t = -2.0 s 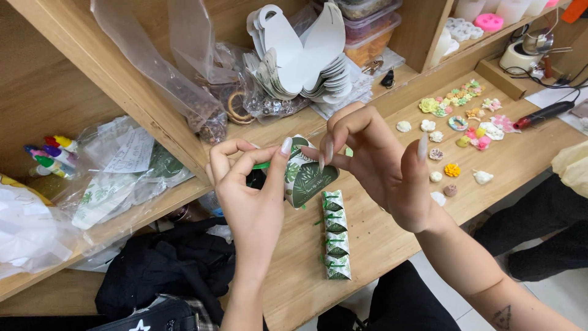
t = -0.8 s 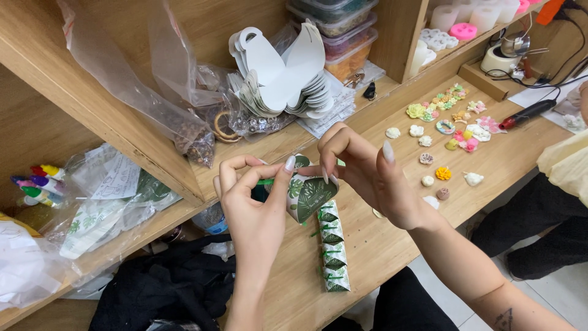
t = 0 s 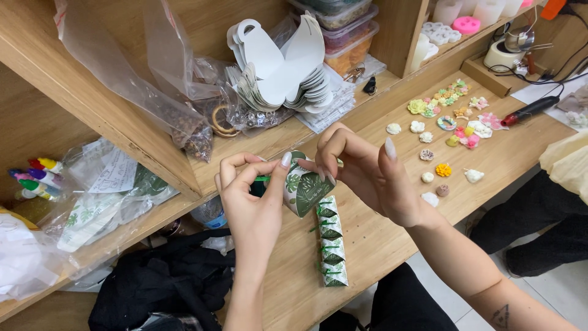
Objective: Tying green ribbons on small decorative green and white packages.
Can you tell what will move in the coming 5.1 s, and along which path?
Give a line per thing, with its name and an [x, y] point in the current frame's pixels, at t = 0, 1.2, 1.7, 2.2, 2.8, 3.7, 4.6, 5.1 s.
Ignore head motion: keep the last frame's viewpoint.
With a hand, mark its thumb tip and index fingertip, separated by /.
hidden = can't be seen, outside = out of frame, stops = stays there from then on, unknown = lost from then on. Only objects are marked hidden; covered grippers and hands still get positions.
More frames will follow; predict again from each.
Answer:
small green and white gift box: [306, 186] [339, 257] [343, 280] [346, 300] [339, 234] [363, 246] [395, 297] [396, 296]
green ribbon: [264, 178] [351, 260] [344, 280] [339, 296] [332, 231] [364, 230] [386, 264] [378, 265]
left hand: [285, 166]/[282, 166] [323, 234]/[320, 238] unknown
right hand: [390, 144]/[333, 176] outside/[426, 327] [382, 284]/[379, 285] [359, 303]/[341, 294] [394, 219]/[378, 205] [377, 250]/[364, 247] [382, 248]/[378, 254] [375, 257]/[372, 262]

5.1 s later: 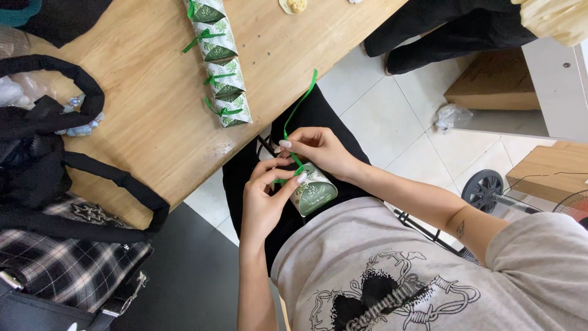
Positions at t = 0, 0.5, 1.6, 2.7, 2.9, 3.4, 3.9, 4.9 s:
green ribbon: [293, 154] [293, 172] [275, 177] [311, 151] [296, 159] [297, 157] [296, 163] [295, 157]
left hand: [299, 178]/[297, 173] [297, 178]/[293, 167] [291, 166]/[287, 170] [291, 165]/[288, 169] [291, 165]/[288, 170] [291, 164]/[289, 170] [289, 164]/[288, 170] [295, 170]/[289, 166]
right hand: [288, 144]/[285, 150] [289, 160]/[287, 166] [347, 129]/[317, 142] [340, 97]/[327, 101] [318, 133]/[313, 138] [302, 142]/[301, 146] [299, 156]/[296, 163] [300, 145]/[293, 147]

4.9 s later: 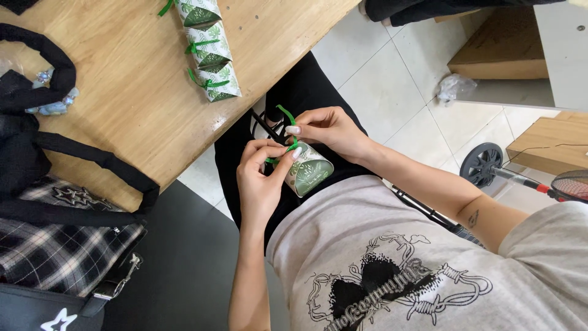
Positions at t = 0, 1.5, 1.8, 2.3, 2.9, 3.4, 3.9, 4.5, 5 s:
green ribbon: [293, 141] [286, 146] [285, 140] [286, 142] [286, 141] [306, 141] [276, 150] [299, 140] [296, 136]
right hand: [298, 128]/[291, 130] [362, 81]/[340, 106] [362, 104]/[334, 129] [366, 117]/[338, 137] [348, 125]/[325, 130] [375, 74]/[343, 100] [299, 159]/[287, 137] [308, 131]/[303, 133] [301, 129]/[298, 133]

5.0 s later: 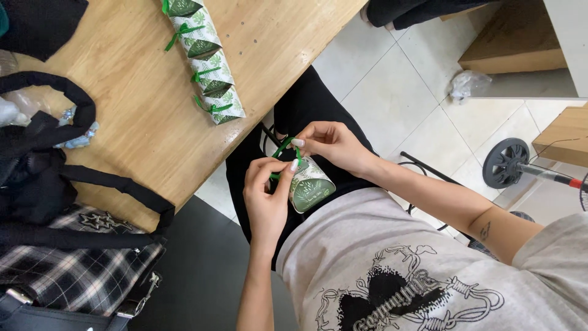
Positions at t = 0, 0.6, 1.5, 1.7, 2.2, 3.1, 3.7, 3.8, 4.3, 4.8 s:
green ribbon: [295, 150] [280, 151] [283, 152] [285, 151] [292, 171] [299, 167] [298, 173] [301, 168] [294, 159] [287, 147]
left hand: [293, 166]/[289, 164] [298, 168]/[294, 161] [299, 165]/[288, 170] [298, 164]/[287, 171] [295, 160]/[284, 167] [297, 157]/[286, 170] [292, 160]/[283, 175] [292, 161]/[284, 174] [288, 159]/[282, 168] [286, 160]/[279, 169]
right hand: [299, 142]/[297, 146] [297, 155]/[295, 159] [295, 162]/[297, 161] [295, 161]/[296, 160] [356, 103]/[338, 124] [355, 130]/[329, 145] [338, 124]/[322, 143] [345, 113]/[327, 134] [301, 150]/[305, 149] [290, 148]/[284, 154]

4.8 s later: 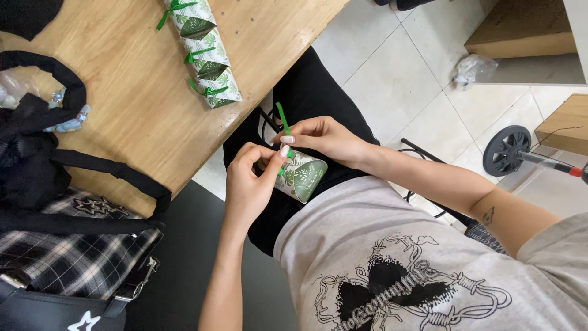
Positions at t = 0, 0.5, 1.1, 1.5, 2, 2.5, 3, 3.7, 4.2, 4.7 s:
green ribbon: [287, 138] [285, 137] [282, 149] [276, 139] [279, 142] [284, 165] [278, 170] [288, 158] [293, 150] [292, 149]
left hand: [285, 151]/[279, 160] [276, 154]/[270, 162] [281, 164]/[271, 161] [285, 159]/[285, 153] [284, 157]/[275, 159] [285, 158]/[278, 159] [279, 155]/[278, 160] [282, 154]/[280, 163] [281, 152]/[275, 154] [282, 157]/[285, 148]
right hand: [290, 138]/[283, 144] [288, 139]/[286, 146] [289, 150]/[285, 152] [288, 152]/[284, 152] [286, 154]/[283, 148] [290, 132]/[288, 127] [296, 171]/[285, 161] [305, 157]/[325, 147] [306, 141]/[313, 126] [299, 139]/[303, 126]

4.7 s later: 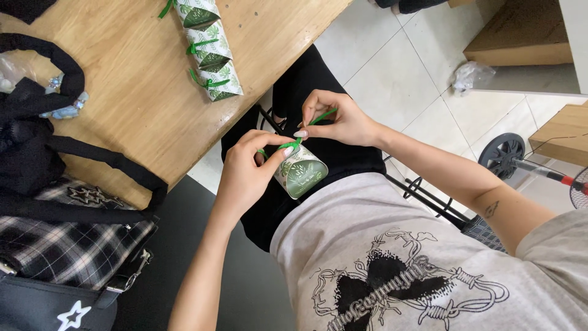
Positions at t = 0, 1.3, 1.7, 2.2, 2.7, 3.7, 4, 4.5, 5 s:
small green and white gift box: [300, 171] [293, 174] [290, 172] [294, 171] [290, 168] [287, 169] [290, 173] [285, 172] [282, 174]
green ribbon: [297, 143] [280, 130] [273, 133] [274, 156] [276, 152] [277, 148] [283, 146] [271, 153] [266, 166]
left hand: [287, 149]/[290, 140] [289, 161]/[287, 157] [281, 162]/[284, 155] [277, 158]/[280, 136] [274, 155]/[276, 129] [268, 153]/[269, 132] [274, 156]/[276, 139] [268, 159]/[271, 145] [266, 159]/[262, 155]
right hand: [303, 133]/[308, 120] [280, 147]/[278, 140] [277, 149]/[274, 144] [274, 146]/[275, 138] [269, 133]/[267, 121] [288, 124]/[293, 112] [289, 122]/[298, 110] [263, 146]/[266, 135] [264, 150]/[265, 139]

